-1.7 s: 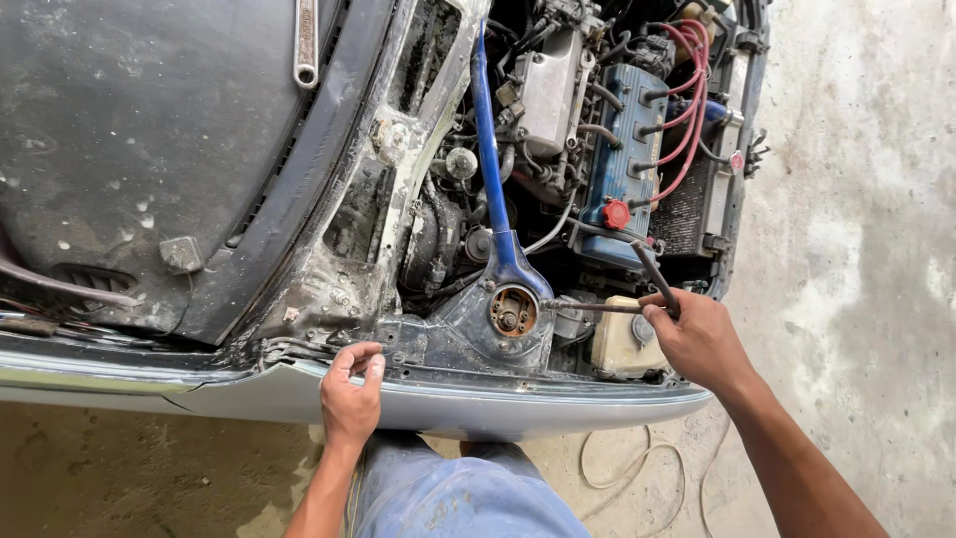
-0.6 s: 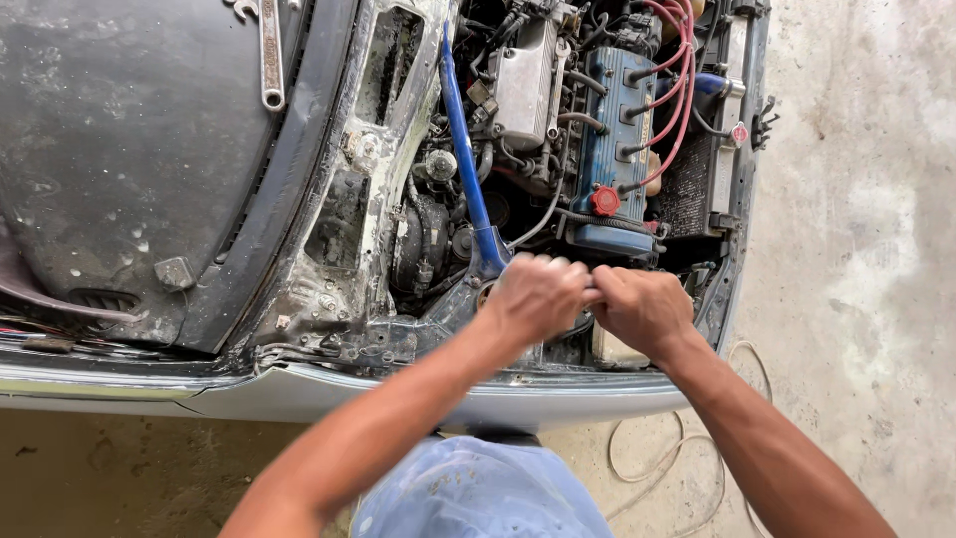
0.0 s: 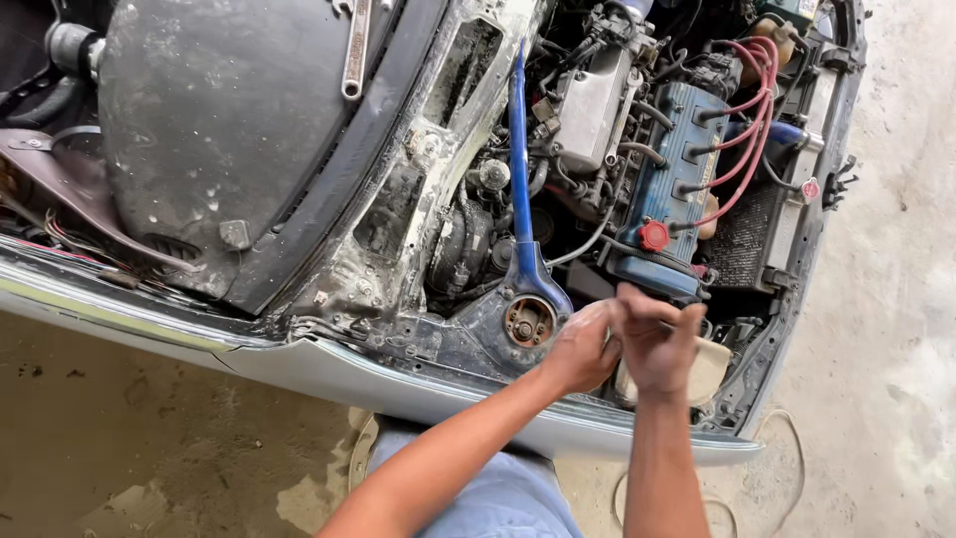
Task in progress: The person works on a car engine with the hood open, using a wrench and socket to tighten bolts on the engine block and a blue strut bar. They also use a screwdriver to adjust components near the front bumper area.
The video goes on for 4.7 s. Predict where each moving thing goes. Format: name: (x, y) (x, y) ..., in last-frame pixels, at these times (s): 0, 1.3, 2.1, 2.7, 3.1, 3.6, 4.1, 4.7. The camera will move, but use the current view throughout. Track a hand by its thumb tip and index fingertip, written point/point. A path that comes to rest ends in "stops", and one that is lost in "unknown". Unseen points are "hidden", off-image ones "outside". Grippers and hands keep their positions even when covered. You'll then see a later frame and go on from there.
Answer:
left hand: (623, 337)/(626, 313) (618, 324)/(627, 317) (618, 317)/(628, 315) (619, 316)/(635, 308) (628, 315)/(626, 315) (624, 314)/(626, 314) (626, 316)/(621, 313) (635, 316)/(628, 317)
right hand: (705, 312)/(636, 310) (700, 331)/(662, 315) (659, 302)/(660, 279) (680, 326)/(654, 305) (654, 316)/(669, 296) (677, 281)/(666, 265) (671, 266)/(641, 300) (646, 303)/(650, 291)

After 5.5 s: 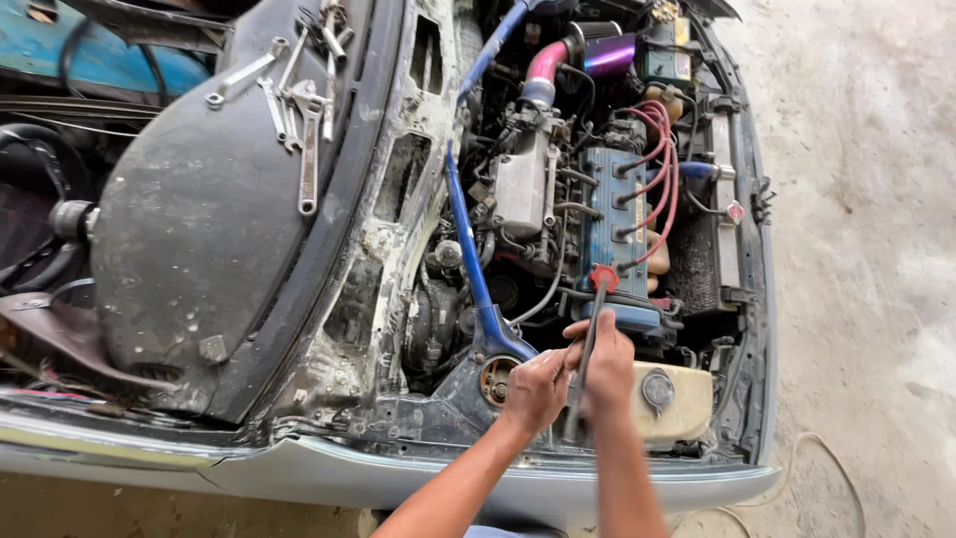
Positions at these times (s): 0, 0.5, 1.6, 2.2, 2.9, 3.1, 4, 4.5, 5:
metal T-handle socket wrench: (587, 353) (581, 338) (604, 365) (583, 332) (570, 335) (572, 333) (581, 322) (609, 361) (660, 349)
left hand: (572, 354)/(571, 363) (571, 344)/(572, 340) (574, 359)/(570, 366) (571, 359)/(564, 362) (561, 363)/(553, 366) (564, 353)/(557, 362) (564, 346)/(552, 354) (542, 379)/(544, 365) (543, 375)/(543, 368)
right hand: (605, 309)/(567, 331) (580, 322)/(571, 310) (626, 308)/(589, 318) (600, 298)/(570, 312) (592, 302)/(570, 310) (627, 352)/(594, 324) (577, 332)/(574, 318) (604, 351)/(592, 338) (643, 347)/(633, 339)

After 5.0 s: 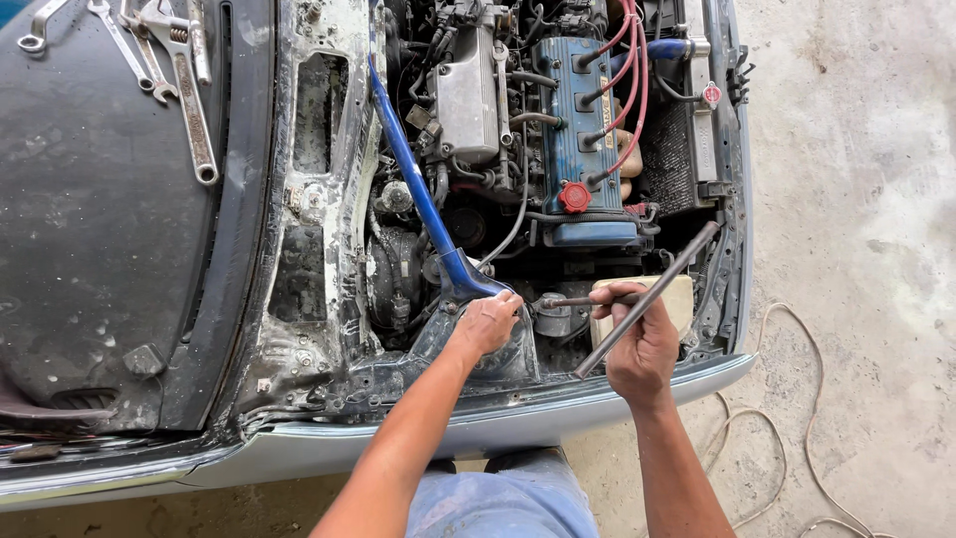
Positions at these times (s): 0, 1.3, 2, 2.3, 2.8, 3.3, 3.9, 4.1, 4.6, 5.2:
metal T-handle socket wrench: (639, 300) (650, 325) (654, 342) (619, 350) (494, 291) (468, 273) (449, 285) (445, 286) (437, 285) (430, 289)
left hand: (517, 320)/(516, 312) (518, 311)/(514, 310) (512, 302)/(513, 299) (442, 364)/(437, 357) (431, 372)/(422, 364) (382, 308)/(375, 270) (406, 308)/(416, 300) (404, 310)/(415, 301) (396, 308)/(408, 302) (420, 287)/(416, 285)
right hand: (620, 299)/(607, 292) (635, 325)/(627, 316) (637, 346)/(629, 334) (602, 355)/(596, 341) (482, 301)/(475, 294) (459, 288)/(457, 290) (452, 289)/(452, 288) (449, 287)/(446, 283) (445, 290)/(443, 291) (508, 299)/(493, 284)

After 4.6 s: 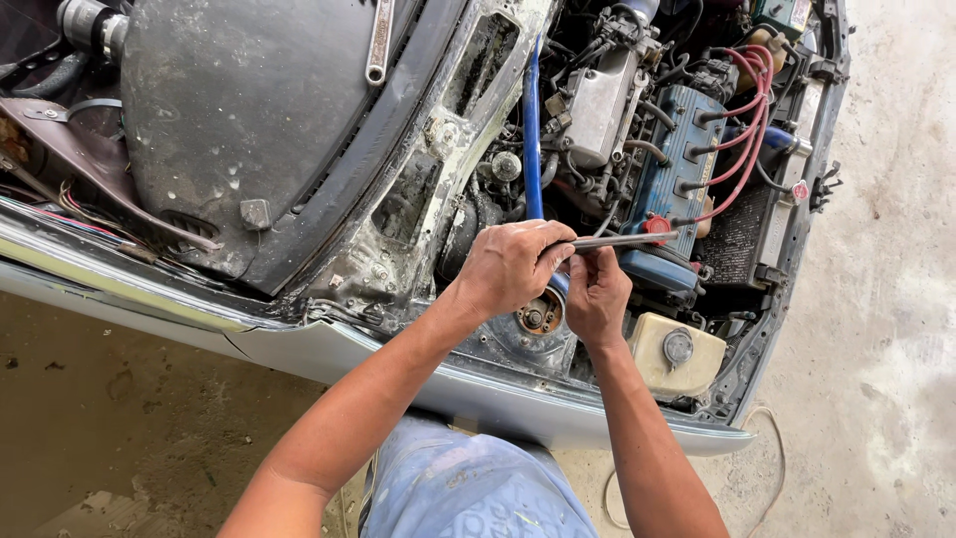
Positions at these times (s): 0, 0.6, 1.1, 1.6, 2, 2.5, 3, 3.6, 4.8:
metal T-handle socket wrench: (592, 242) (583, 244) (575, 260) (573, 284) (561, 273) (561, 282) (586, 255) (587, 268) (594, 256)
left hand: (568, 243)/(575, 244) (575, 239)/(570, 236) (567, 260)/(547, 263) (569, 318)/(554, 321) (581, 307)/(589, 321) (568, 266)/(562, 246) (555, 267)/(559, 265) (558, 266)/(560, 261) (569, 269)/(560, 256)
right hand: (579, 253)/(578, 253) (643, 278)/(632, 262) (620, 262)/(630, 269) (608, 216)/(605, 236) (549, 214)/(572, 184) (527, 303)/(525, 261) (568, 211)/(538, 223) (621, 224)/(565, 222) (565, 248)/(567, 239)

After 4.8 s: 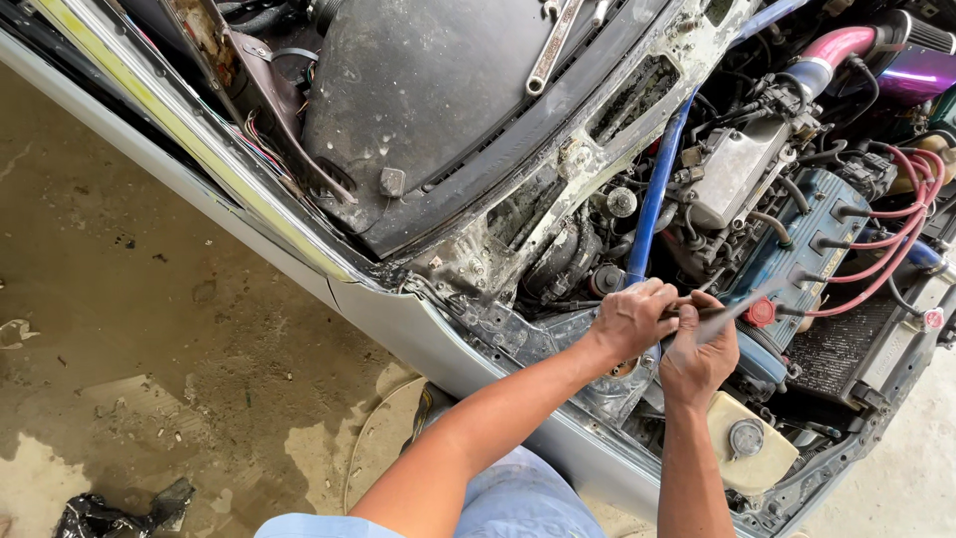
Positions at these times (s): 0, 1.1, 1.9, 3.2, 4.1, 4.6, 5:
metal T-handle socket wrench: (714, 320) (700, 315) (699, 327) (743, 416) (740, 435) (716, 447) (708, 447)
left hand: (678, 324)/(672, 309) (665, 325)/(664, 317) (607, 335)/(612, 312) (535, 372)/(538, 365) (555, 338)/(549, 330) (418, 283)/(411, 275) (417, 283)/(418, 277)
right hand: (687, 304)/(694, 296) (676, 308)/(682, 300) (713, 312)/(708, 308) (727, 400)/(715, 395) (730, 427)/(726, 420) (692, 436)/(680, 426) (682, 436)/(671, 426)

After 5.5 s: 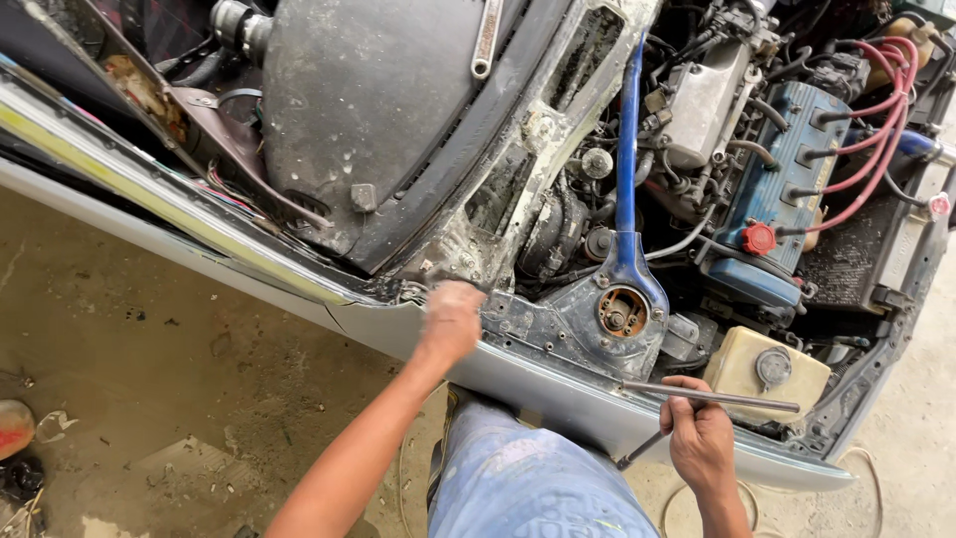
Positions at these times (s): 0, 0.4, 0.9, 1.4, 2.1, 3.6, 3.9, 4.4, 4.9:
metal T-handle socket wrench: (699, 398) (682, 397) (733, 338) (626, 262) (610, 266) stops
dark metal hood hinge arm: (456, 306) (452, 312) (427, 279) (428, 286) (405, 230) (454, 312) (457, 312) (453, 323) (451, 327)
left hand: (463, 315)/(474, 302) (482, 330)/(484, 323) (426, 307)/(449, 288) (420, 287)/(431, 287) (416, 261)/(422, 255) (406, 295)/(406, 291) (407, 292)/(406, 288) (443, 333)/(445, 328) (437, 337)/(442, 333)
right hand: (678, 393)/(663, 387) (660, 398)/(646, 391) (698, 372)/(684, 370) (622, 306)/(623, 305) (561, 276)/(570, 270) (433, 289)/(437, 299) (438, 290)/(443, 301) (455, 308)/(445, 305) (461, 307)/(455, 305)

